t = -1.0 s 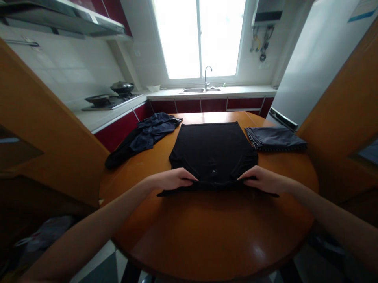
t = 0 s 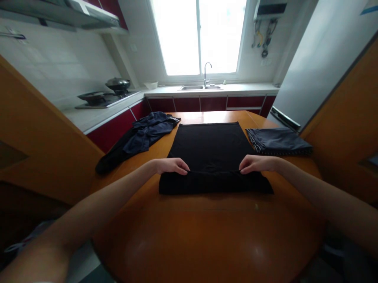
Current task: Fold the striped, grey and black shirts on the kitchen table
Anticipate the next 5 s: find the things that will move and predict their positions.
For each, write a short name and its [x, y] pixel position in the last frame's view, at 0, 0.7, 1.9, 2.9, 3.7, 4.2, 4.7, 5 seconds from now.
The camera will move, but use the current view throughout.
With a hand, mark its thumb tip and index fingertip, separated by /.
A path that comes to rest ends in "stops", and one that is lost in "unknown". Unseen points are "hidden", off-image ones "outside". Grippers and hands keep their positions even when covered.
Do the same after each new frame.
black shirt: [211, 158] [212, 159] [210, 148] [209, 147] [208, 174] [207, 174] [208, 170] [208, 170]
left hand: [188, 176]/[190, 177] [183, 172]/[182, 177] [188, 142]/[186, 146] [165, 169]/[175, 165] [168, 165]/[169, 163] [181, 171]/[176, 175] [187, 165]/[188, 157] [206, 191]/[208, 173]
right hand: [241, 175]/[242, 176] [245, 170]/[245, 175] [231, 141]/[233, 144] [253, 164]/[242, 160] [235, 161]/[232, 162] [228, 167]/[233, 172] [224, 158]/[222, 155] [212, 180]/[210, 166]

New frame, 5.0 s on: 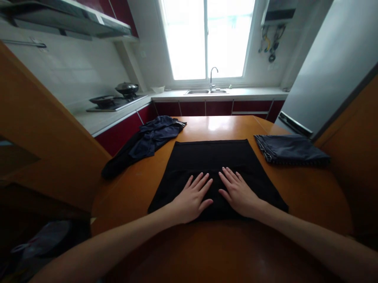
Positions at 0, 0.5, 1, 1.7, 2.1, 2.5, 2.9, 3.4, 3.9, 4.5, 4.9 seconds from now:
left hand: [214, 202]/[216, 181] [200, 228]/[207, 201] [180, 174]/[174, 175] [195, 199]/[194, 179] [190, 203]/[190, 181] [219, 244]/[233, 213] [219, 255]/[231, 216] [218, 190]/[220, 176] [205, 184]/[202, 168] [218, 212]/[219, 190] [223, 227]/[225, 208]
right hand: [220, 190]/[218, 174] [236, 193]/[237, 177] [245, 165]/[246, 166] [228, 191]/[226, 173] [254, 185]/[258, 172] [239, 244]/[230, 210] [230, 207]/[220, 186] [221, 185]/[215, 170] [237, 178]/[242, 165] [219, 210]/[217, 189] [225, 208]/[219, 192]

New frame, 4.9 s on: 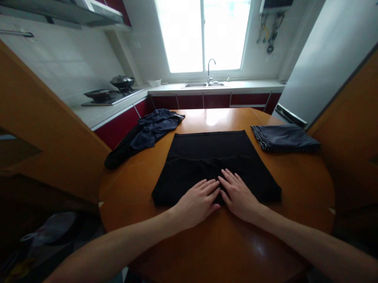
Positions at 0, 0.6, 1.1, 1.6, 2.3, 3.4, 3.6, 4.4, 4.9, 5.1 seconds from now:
left hand: [220, 205]/[223, 190] [219, 212]/[220, 210] [162, 195]/[159, 190] [161, 201]/[159, 190] [207, 216]/[214, 190] [195, 173]/[191, 159] [184, 167]/[181, 157] [188, 204]/[193, 182] [165, 165]/[167, 158] [177, 160]/[174, 160]
right hand: [222, 190]/[217, 177] [227, 185]/[224, 180] [276, 193]/[276, 189] [279, 196]/[279, 199] [237, 208]/[227, 190] [235, 172]/[239, 159] [242, 170]/[249, 159] [250, 191]/[247, 174] [258, 166]/[253, 158] [243, 155]/[240, 154]

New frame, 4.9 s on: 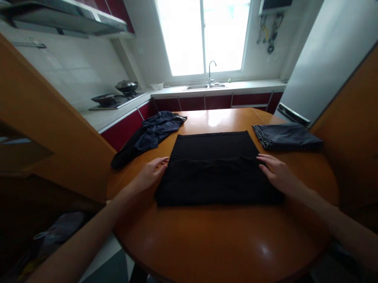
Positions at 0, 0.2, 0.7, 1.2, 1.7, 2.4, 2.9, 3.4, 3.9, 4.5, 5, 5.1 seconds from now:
black shirt: [216, 168] [216, 168] [215, 169] [215, 168] [215, 166] [214, 171] [215, 174] [216, 173] [217, 177] stops
left hand: [168, 164]/[170, 158] [179, 159]/[177, 160] [181, 162]/[177, 162] [178, 160]/[176, 160] [205, 178]/[208, 162] [185, 137]/[183, 133] [183, 137]/[179, 135] [166, 145]/[169, 142] [153, 175]/[161, 171] [152, 196]/[164, 191] [175, 178]/[183, 167] [200, 170]/[206, 159]
right hand: [259, 164]/[254, 157] [245, 154]/[242, 154] [245, 159]/[246, 161] [247, 158]/[247, 159] [223, 173]/[221, 159] [240, 133]/[239, 129] [241, 133]/[241, 131] [263, 143]/[259, 142] [283, 171]/[272, 168] [289, 192]/[272, 188] [264, 173]/[251, 162] [237, 166]/[229, 155]

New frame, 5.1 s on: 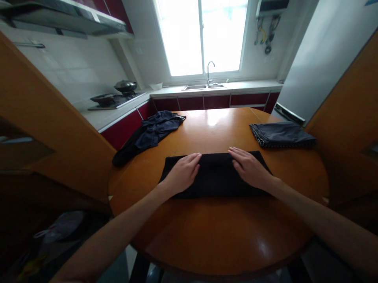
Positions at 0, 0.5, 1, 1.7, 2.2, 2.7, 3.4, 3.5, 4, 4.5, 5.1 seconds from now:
left hand: [199, 166]/[204, 157] [200, 168]/[195, 156] [168, 151]/[167, 153] [181, 158]/[181, 151] [214, 200]/[218, 178] [223, 190]/[224, 173] [218, 170]/[218, 158] [217, 169]/[218, 158] [221, 175]/[218, 160] [217, 167]/[220, 159] [223, 203]/[221, 190]
right hand: [234, 162]/[227, 152] [229, 166]/[233, 155] [239, 164]/[243, 155] [241, 164]/[244, 155] [218, 188]/[216, 172] [220, 189]/[218, 170] [222, 187]/[218, 169] [224, 184]/[218, 169] [233, 172]/[237, 160] [237, 172]/[237, 161] [246, 165]/[243, 157]

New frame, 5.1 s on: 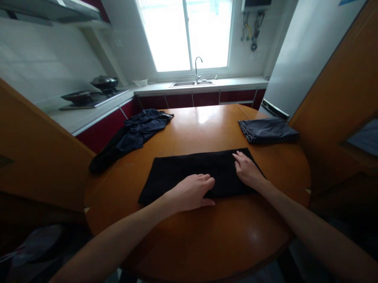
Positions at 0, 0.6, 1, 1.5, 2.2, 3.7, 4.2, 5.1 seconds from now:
black shirt: [204, 175] [204, 175] [204, 175] [204, 175] [204, 175] [205, 176] [188, 175] [178, 178]
left hand: [214, 204]/[211, 191] [205, 190]/[210, 193] [210, 197]/[213, 195] [207, 197]/[205, 194] [218, 182]/[216, 168] [212, 171]/[207, 157] [204, 168]/[203, 156] [170, 166]/[169, 152]
right hand: [236, 162]/[233, 155] [232, 165]/[232, 157] [232, 166]/[232, 157] [231, 167]/[232, 158] [232, 165]/[231, 157] [245, 148]/[244, 146] [214, 131]/[214, 138] [194, 146]/[197, 152]

